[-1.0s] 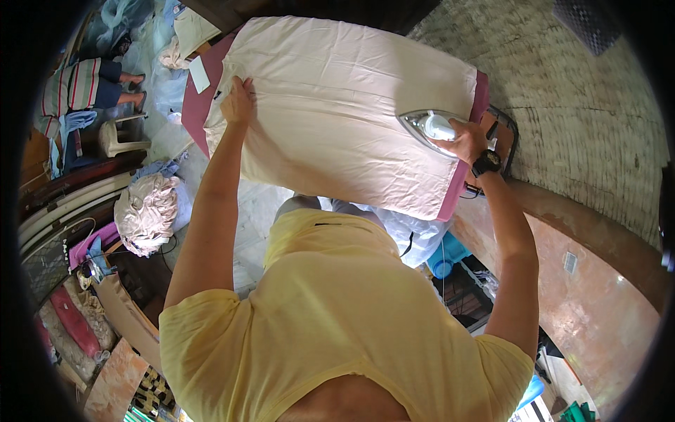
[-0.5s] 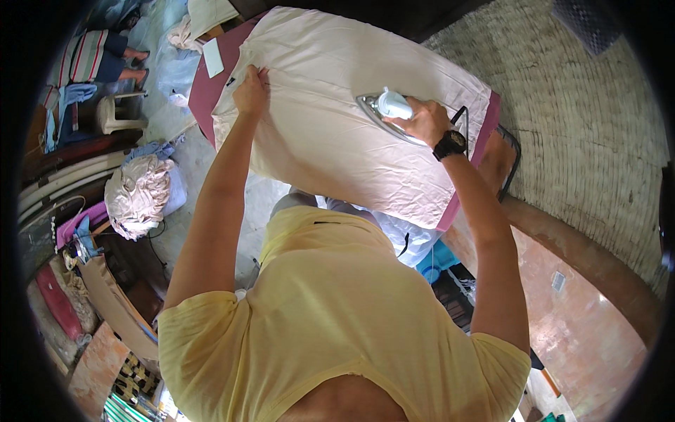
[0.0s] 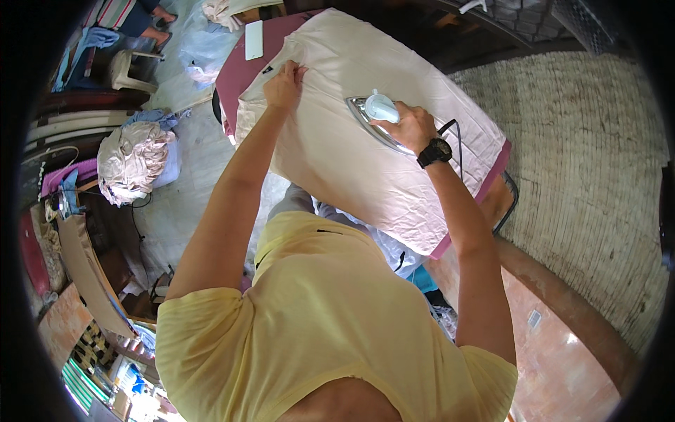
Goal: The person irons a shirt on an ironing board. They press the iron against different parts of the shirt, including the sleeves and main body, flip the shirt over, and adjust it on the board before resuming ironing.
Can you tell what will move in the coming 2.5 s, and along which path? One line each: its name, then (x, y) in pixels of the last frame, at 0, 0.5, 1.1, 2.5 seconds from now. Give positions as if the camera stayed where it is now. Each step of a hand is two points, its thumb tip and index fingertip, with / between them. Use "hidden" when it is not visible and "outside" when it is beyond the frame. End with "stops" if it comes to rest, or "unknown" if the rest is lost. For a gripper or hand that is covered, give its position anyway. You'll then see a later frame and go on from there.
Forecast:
steam iron: (380, 118) (335, 90) (326, 84) (346, 96)
left hand: (305, 68)/(295, 69) (302, 67)/(293, 73) (281, 84)/(277, 76) (293, 90)/(285, 89)
right hand: (375, 123)/(393, 109) (329, 90)/(352, 81) (319, 87)/(335, 75) (338, 100)/(356, 87)

